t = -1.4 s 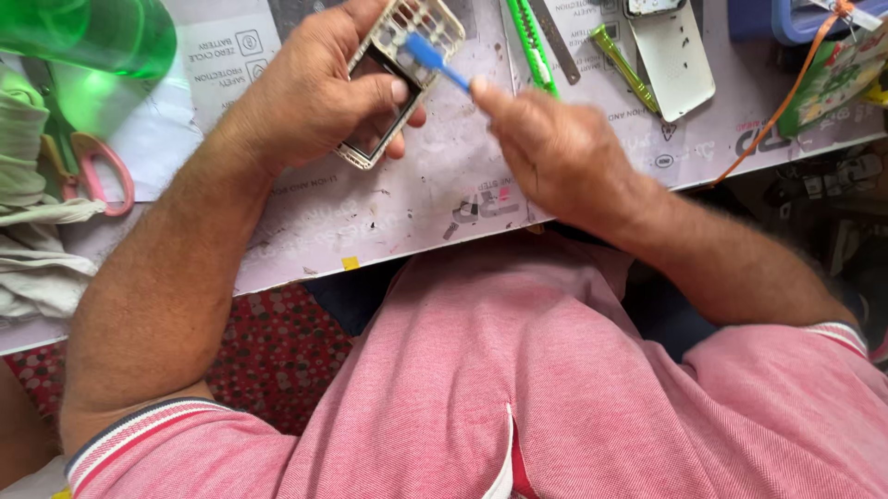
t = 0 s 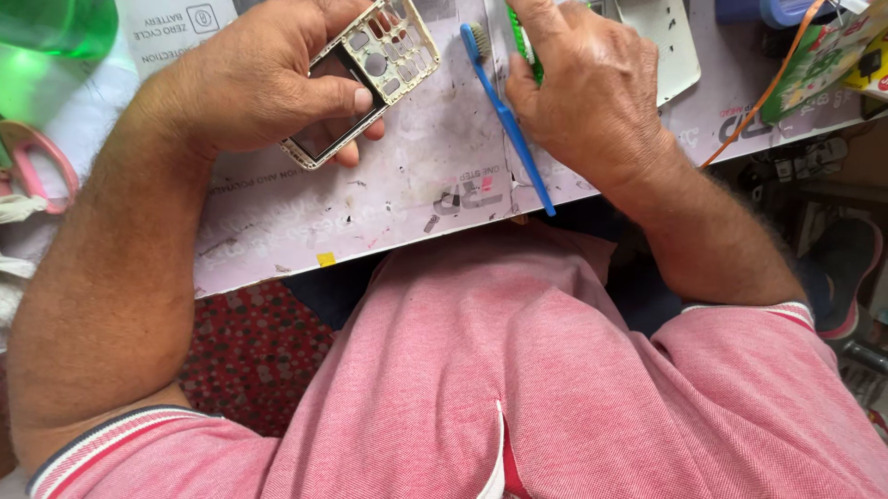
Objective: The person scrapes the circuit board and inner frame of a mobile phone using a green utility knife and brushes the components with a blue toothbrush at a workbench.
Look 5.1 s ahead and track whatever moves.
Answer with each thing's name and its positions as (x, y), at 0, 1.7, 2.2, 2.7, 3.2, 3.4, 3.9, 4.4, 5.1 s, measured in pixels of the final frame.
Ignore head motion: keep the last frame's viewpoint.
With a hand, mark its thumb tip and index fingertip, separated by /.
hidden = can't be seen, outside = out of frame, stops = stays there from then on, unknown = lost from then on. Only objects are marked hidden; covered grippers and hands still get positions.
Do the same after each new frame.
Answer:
white phone housing frame: (361, 83) (380, 110) (387, 114) (394, 117) stops
green utility knife: (523, 39) (495, 94) (553, 146) (477, 146) (487, 139) (490, 142) (491, 143) (488, 151) (483, 154)
left hand: (366, 98)/(400, 59) (373, 153)/(384, 66) unknown
right hand: (522, 66)/outside (532, 131)/(507, 89) (559, 155)/(550, 99) (464, 147)/(462, 125) (467, 144)/(472, 124) (469, 146)/(475, 126) (468, 149)/(474, 129) (470, 151)/(477, 133) (466, 156)/(458, 128)

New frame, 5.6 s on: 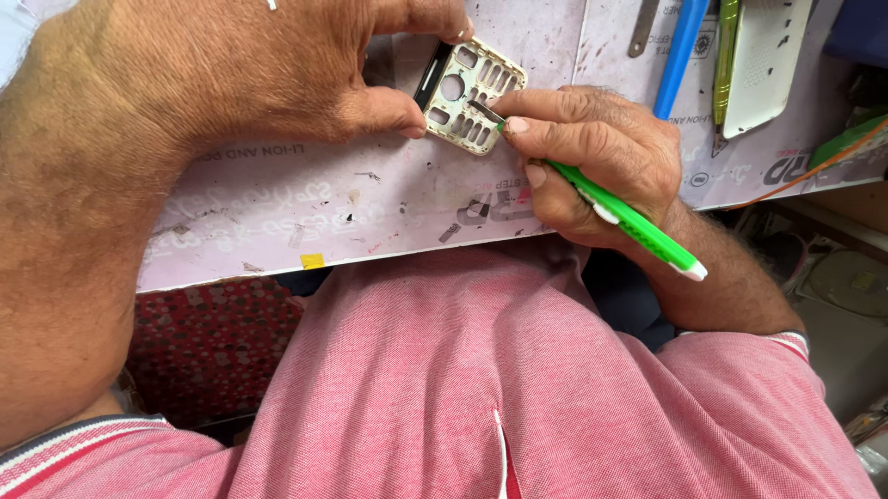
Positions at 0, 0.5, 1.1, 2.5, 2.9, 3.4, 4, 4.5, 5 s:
green utility knife: (598, 197) (582, 206) (590, 196) (603, 182) (610, 178) (604, 170) stops
right hand: (533, 148)/(522, 125) (515, 147)/(509, 128) (528, 141)/(520, 128) (538, 132)/(531, 119) (535, 131)/(528, 114) (532, 117)/(524, 105) stops

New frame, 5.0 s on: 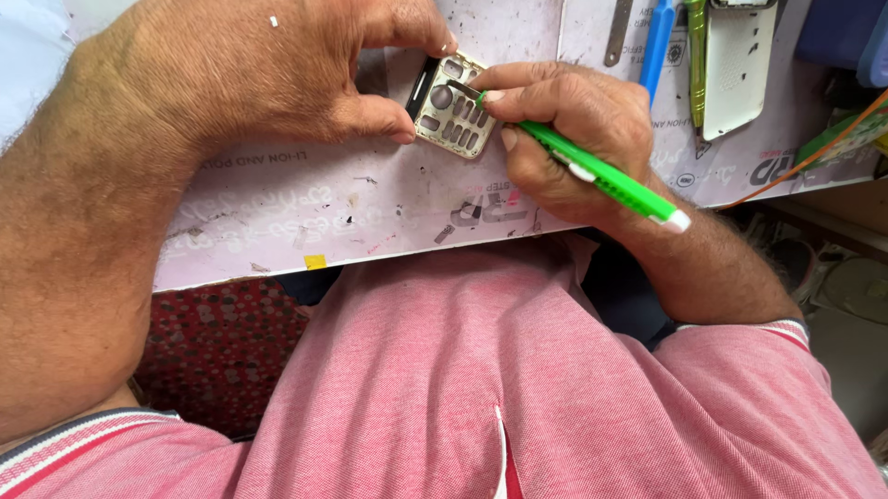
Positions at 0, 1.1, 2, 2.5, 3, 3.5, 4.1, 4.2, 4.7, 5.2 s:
white phone housing frame: (427, 91) (430, 93) (431, 92) (428, 90) (431, 91) (434, 92) (419, 69) (413, 45) (399, 62) (385, 65)
blue toothbrush: (655, 53) (655, 53) (655, 53) (655, 53) (655, 53) (655, 53) (655, 53) (655, 53) (661, 78) (663, 69)
green utility knife: (584, 161) (569, 166) (565, 174) (611, 177) (581, 188) (668, 171) (712, 40) stops
right hand: (511, 116)/(506, 104) (497, 134)/(489, 113) (496, 135)/(490, 115) (529, 149)/(522, 129) (507, 153)/(514, 133) (625, 204)/(625, 95) (616, 79)/(625, 53) (637, 66)/(669, 42) (639, 105)/(676, 64) (637, 100)/(668, 60)

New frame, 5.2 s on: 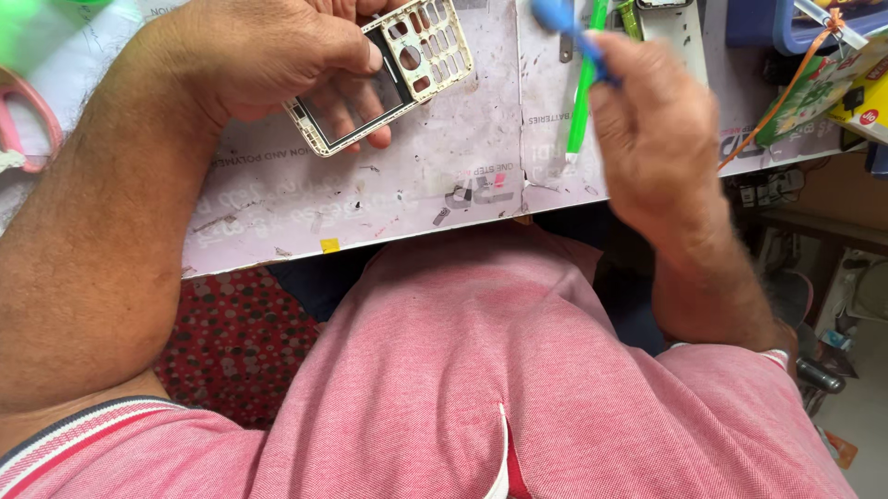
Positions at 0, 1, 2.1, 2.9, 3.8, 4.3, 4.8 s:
white phone housing frame: (380, 75) (385, 66) (384, 57) (391, 60) (379, 43) (388, 47) (387, 46)
blue toothbrush: (599, 64) (476, 15) (490, 36) (501, 58) (449, 43) (428, 28) (429, 39)
left hand: (373, 68)/(430, 58) (375, 64)/(424, 56) (377, 43)/(407, 58) (373, 54)/(421, 41) (385, 64)/(420, 15) (396, 64)/(427, 23) (390, 60)/(419, 26)
right hand: (584, 91)/(596, 52) (493, 87)/(463, 30) (518, 102)/(495, 62) (527, 88)/(497, 61) (509, 76)/(471, 32) (482, 61)/(458, 12) (491, 61)/(462, 9)

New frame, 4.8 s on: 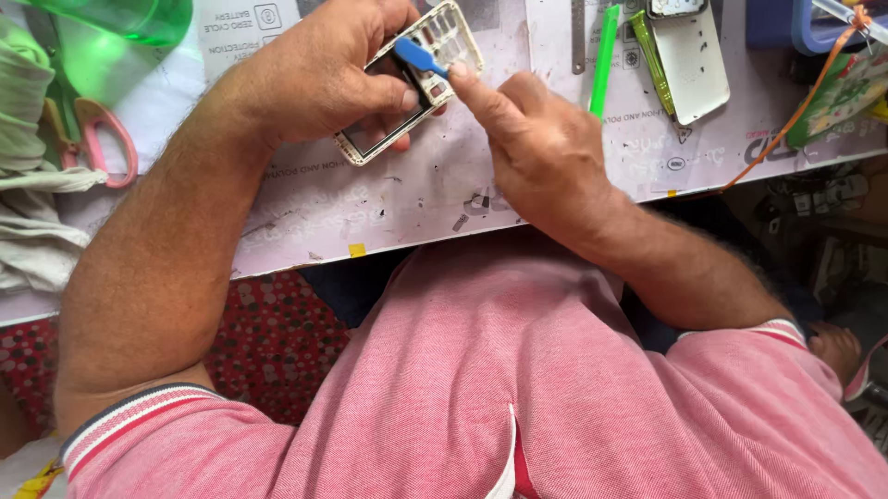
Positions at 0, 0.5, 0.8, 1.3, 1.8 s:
blue toothbrush: (447, 75) (465, 58) (458, 75) (471, 113) (490, 31)
right hand: (505, 90)/(474, 47) (517, 80)/(496, 39) (498, 119)/(471, 81) (511, 142)/(476, 101) (523, 84)/(500, 31)

